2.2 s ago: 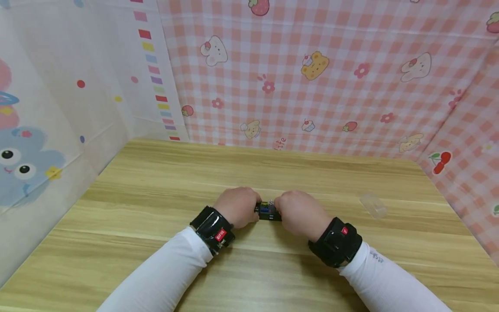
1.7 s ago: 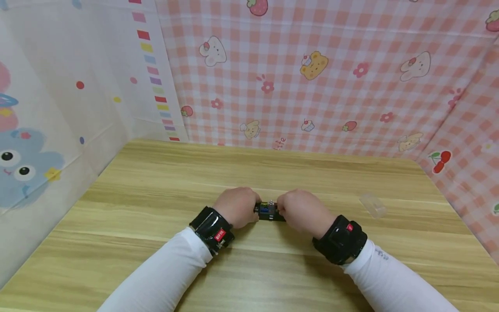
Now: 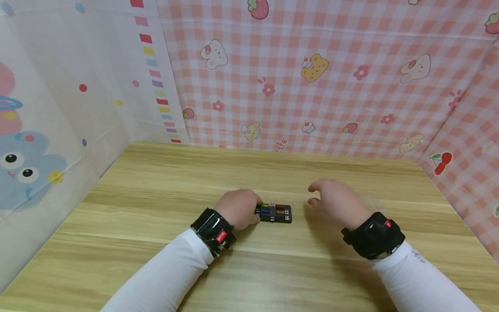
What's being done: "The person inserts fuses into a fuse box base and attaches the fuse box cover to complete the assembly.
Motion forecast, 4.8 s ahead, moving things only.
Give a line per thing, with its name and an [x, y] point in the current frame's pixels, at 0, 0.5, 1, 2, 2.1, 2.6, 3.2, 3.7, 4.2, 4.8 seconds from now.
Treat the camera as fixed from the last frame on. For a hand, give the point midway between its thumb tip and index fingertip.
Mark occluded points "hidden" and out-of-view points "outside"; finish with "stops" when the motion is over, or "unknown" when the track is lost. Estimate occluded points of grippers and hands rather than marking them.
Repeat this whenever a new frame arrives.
clear plastic fuse box cover: [374, 205] hidden hidden hidden hidden hidden hidden hidden [363, 198] [357, 192]
right hand: [305, 195] [326, 190] [346, 189] [360, 191] [361, 191] [360, 191] [360, 193] [360, 194] [364, 192] [354, 185]

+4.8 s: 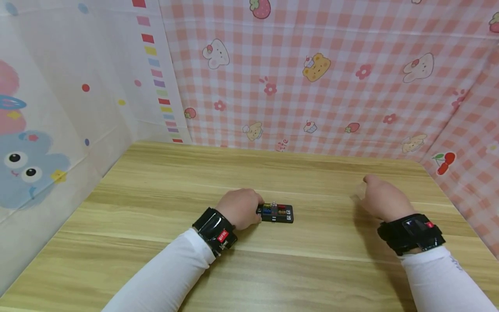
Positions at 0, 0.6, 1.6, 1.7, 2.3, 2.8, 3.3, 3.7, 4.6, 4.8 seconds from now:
clear plastic fuse box cover: [359, 192] [351, 188] [338, 188] [335, 187] [318, 187] [301, 191] [290, 195] [283, 198] [274, 205] [273, 206]
right hand: [356, 185] [347, 185] [330, 182] [328, 181] [314, 186] [299, 190] [289, 195] [283, 198] [274, 204] [273, 205]

